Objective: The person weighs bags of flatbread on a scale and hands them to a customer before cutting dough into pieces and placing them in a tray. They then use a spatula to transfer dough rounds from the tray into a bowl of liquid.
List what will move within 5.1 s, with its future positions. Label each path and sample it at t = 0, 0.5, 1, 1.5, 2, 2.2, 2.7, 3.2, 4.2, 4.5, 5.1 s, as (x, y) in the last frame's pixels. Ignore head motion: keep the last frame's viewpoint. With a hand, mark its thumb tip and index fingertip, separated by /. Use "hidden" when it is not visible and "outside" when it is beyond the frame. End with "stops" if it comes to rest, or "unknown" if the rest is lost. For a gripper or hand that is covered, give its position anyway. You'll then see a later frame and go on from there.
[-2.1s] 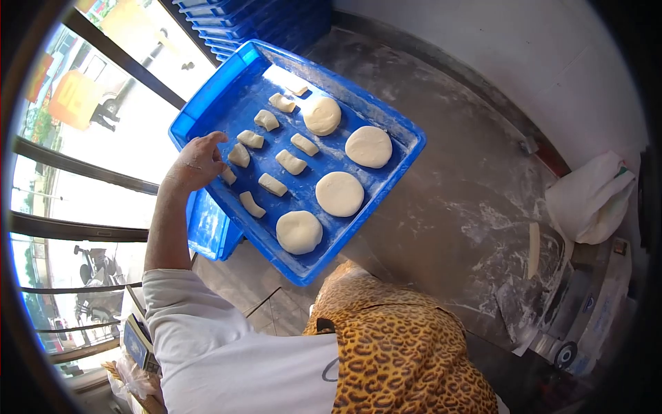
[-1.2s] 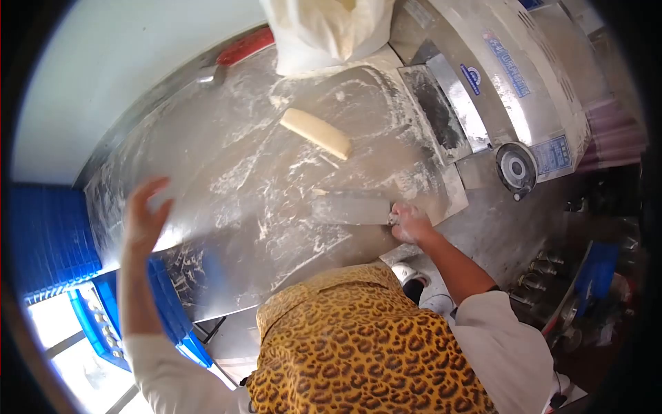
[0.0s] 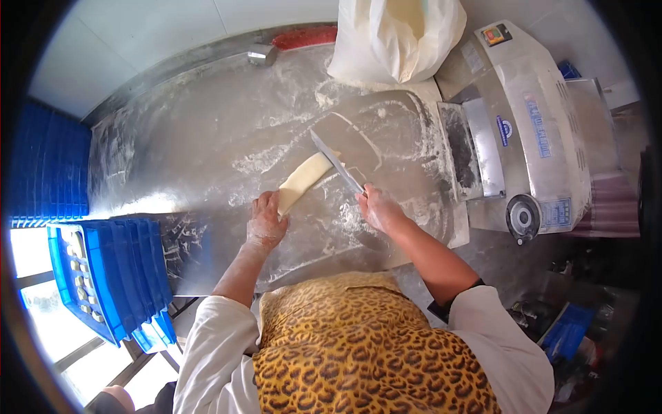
steel cleaver: (335, 160) (327, 162) (316, 179) (306, 187) (300, 197) (295, 203) (343, 238) (417, 259) hidden hidden hidden
left hand: (283, 219)/(278, 193) (278, 229)/(274, 200) (279, 233)/(273, 204) (276, 235)/(272, 207) (275, 238)/(269, 208) (275, 240)/(271, 211) (269, 237)/(266, 214) (391, 271)/(393, 269) (555, 291)/(558, 290) (556, 289)/(559, 288) (568, 334)/(567, 336)
right hand: (360, 197)/(366, 196) (351, 203)/(359, 205) (342, 213)/(352, 214) (332, 226)/(342, 226) (324, 235)/(335, 232) (322, 241)/(332, 237) (363, 263)/(369, 251) (435, 288)/(443, 276) (496, 347)/(493, 350) (530, 344)/(528, 345) (553, 357)/(552, 358)

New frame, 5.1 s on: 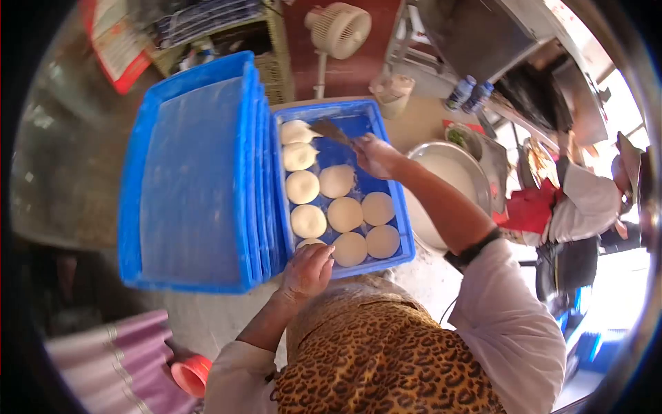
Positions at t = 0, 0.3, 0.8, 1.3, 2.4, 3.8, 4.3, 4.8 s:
metal spatula with wooden handle: (335, 132) (448, 179) (456, 186) (382, 213) (392, 232) (445, 212) (451, 185) (383, 248)
dough round: (378, 208) (378, 208) (378, 208) (378, 208) (378, 208) (442, 194) (436, 194) (436, 194)
right hand: (365, 160)/(360, 149) (463, 193)/(458, 186) (469, 203)/(464, 199) (412, 228)/(402, 223) (411, 249)/(412, 247) (446, 238)/(447, 230) (454, 213)/(450, 209) (408, 253)/(404, 251)

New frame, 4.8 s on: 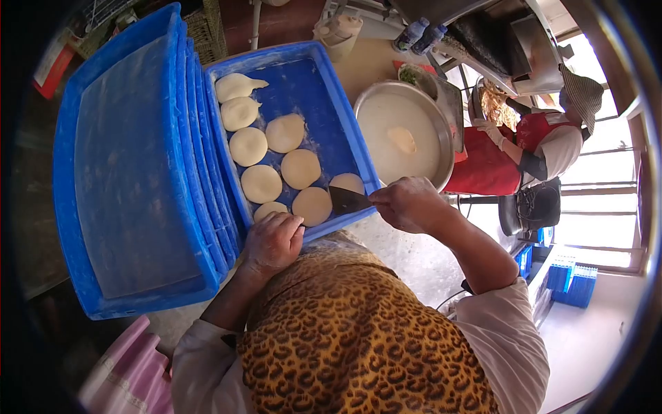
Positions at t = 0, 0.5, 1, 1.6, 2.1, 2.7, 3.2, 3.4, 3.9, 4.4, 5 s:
metal spatula with wooden handle: (354, 202) (342, 132) (346, 146) (370, 154) (412, 152) (348, 177) (308, 206) (307, 207) (335, 141) (401, 144) (409, 160)
blue plastic tray: (291, 143) (290, 146) (290, 142) (299, 140) (305, 138) (291, 147) (279, 156) (280, 151) (288, 149) (298, 146) (289, 150)
dough round: (346, 187) (346, 187) (346, 187) (356, 191) (418, 150) stops
dough round: (300, 169) (300, 169) (300, 169) (300, 169) (300, 169) (300, 169) (300, 169) (300, 169) (325, 126) (404, 143) (382, 133)
dough round: (286, 132) (286, 132) (286, 132) (286, 132) (286, 132) (286, 132) (286, 132) (286, 132) (305, 107) (398, 131) (374, 124)
left hand: (300, 229)/(299, 220) (299, 233)/(299, 223) (297, 224)/(295, 215) (293, 220)/(290, 213) (296, 218)/(295, 211) (297, 230)/(296, 224) (294, 242)/(293, 238) (293, 242)/(292, 239) (296, 237)/(294, 235) (298, 234)/(297, 230) (286, 246)/(288, 241)
right hand: (382, 204)/(377, 202) (368, 158)/(366, 155) (361, 125)/(353, 124) (389, 135)/(380, 136) (428, 174)/(428, 163) (382, 203)/(376, 192) (330, 236)/(331, 234) (325, 241)/(328, 241) (349, 167)/(347, 147) (411, 156)/(406, 158) (425, 171)/(423, 169)

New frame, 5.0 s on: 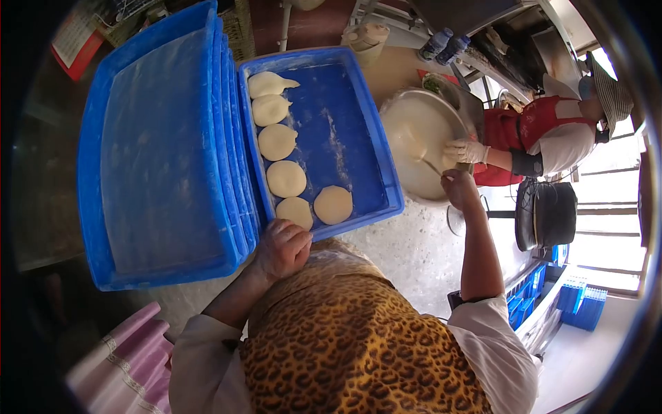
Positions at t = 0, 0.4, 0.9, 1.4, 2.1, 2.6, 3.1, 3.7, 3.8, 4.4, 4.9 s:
metal spatula with wooden handle: (430, 166) (356, 176) (293, 210) (290, 213) (436, 160) (447, 131) (441, 157) (257, 102) (257, 98) (254, 60) (254, 72)
blue plastic tray: (317, 147) (311, 149) (307, 154) (305, 147) (323, 143) (322, 140) (317, 138) (305, 135) stops
dough round: (287, 178) (287, 178) (287, 178) (287, 178) (429, 150) (410, 117) (410, 117) hidden hidden hidden hidden
dough round: (276, 142) (276, 142) (276, 142) (276, 142) (417, 127) (403, 127) (403, 127) hidden hidden hidden hidden
left hand: (307, 239)/(309, 234) (288, 253)/(295, 243) (283, 257)/(288, 248) (278, 259)/(285, 251) (300, 251)/(302, 246) (314, 217)/(314, 208) (314, 217)/(313, 211) (310, 219)/(310, 214) stops
right hand: (445, 177)/(444, 175) (385, 200)/(379, 189) (317, 237)/(312, 225) (297, 250)/(298, 246) (442, 178)/(442, 162) (462, 155)/(460, 150) (460, 167)/(456, 164) (282, 87)/(278, 88) (280, 80)/(275, 82) (279, 44)/(274, 43) (276, 57)/(273, 58)

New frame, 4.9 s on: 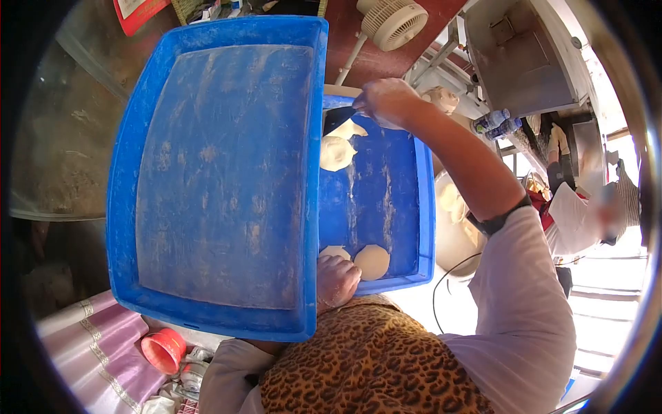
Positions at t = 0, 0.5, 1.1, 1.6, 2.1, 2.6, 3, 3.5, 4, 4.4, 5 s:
metal spatula with wooden handle: (339, 116) (340, 150) (341, 192) (387, 162) (465, 238) (461, 230) (419, 261) (412, 276) (476, 245) (449, 232) (342, 221)
blue plastic tray: (369, 195) (367, 202) (368, 201) (375, 203) (388, 205) (387, 211) (384, 212) (388, 208) (391, 210) (386, 210) (370, 211)
dough round: (335, 153) (335, 153) (335, 153) (374, 151) (472, 236) (463, 245) (463, 245) (463, 245) (463, 245) hidden hidden
dough round with pointed tail: (342, 129) (342, 129) (342, 129) (358, 132) (467, 237) (457, 254) (457, 254) (457, 254) (457, 254) hidden hidden
dough round: (371, 262) (371, 262) (371, 262) (371, 262) (371, 262) (371, 262) (371, 262) (383, 268) (472, 237) (479, 242) hidden
left hand: (356, 278)/(353, 274) (354, 279)/(353, 276) (355, 282)/(353, 280) (358, 281)/(358, 276) (362, 279)/(361, 275) (352, 274)/(362, 260) (351, 274)/(361, 257) (347, 271)/(359, 254) (351, 271)/(363, 254) (332, 298)/(339, 292) (327, 301)/(328, 296)
right hand: (367, 110)/(361, 108) (349, 121)/(345, 117) (349, 232)/(350, 229) (396, 188)/(392, 171) (467, 257)/(463, 250) (471, 260)/(466, 256) (443, 266)/(438, 261) (435, 285)/(428, 280) (474, 268)/(479, 261) (465, 260)/(464, 248) (359, 201)/(354, 195)

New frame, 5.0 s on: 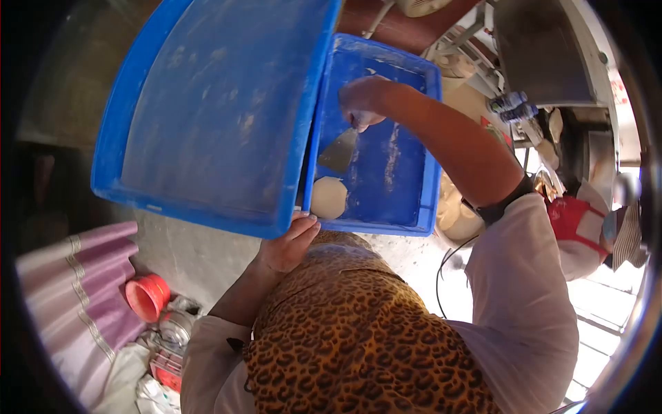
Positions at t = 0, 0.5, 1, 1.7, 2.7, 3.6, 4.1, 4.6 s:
metal spatula with wooden handle: (341, 149) (380, 176) (477, 201) (466, 183) (482, 197) (416, 164) (411, 154) (398, 150)
blue plastic tray: (372, 140) (376, 138) (388, 138) (430, 75) (204, 63) stops
dough round: (328, 198) (353, 201) (464, 203) hidden hidden hidden hidden hidden
left hand: (312, 233)/(314, 227) (313, 230)/(318, 225) (342, 228)/(344, 220) (333, 263)/(357, 246) (355, 228)/(359, 217) (343, 224)/(336, 221) stops
right hand: (362, 130)/(358, 124) (404, 170)/(394, 165) (477, 229)/(483, 220) (462, 213)/(468, 200) (487, 225)/(486, 220) (436, 184)/(434, 180) (430, 165)/(431, 161) (419, 162)/(417, 154)

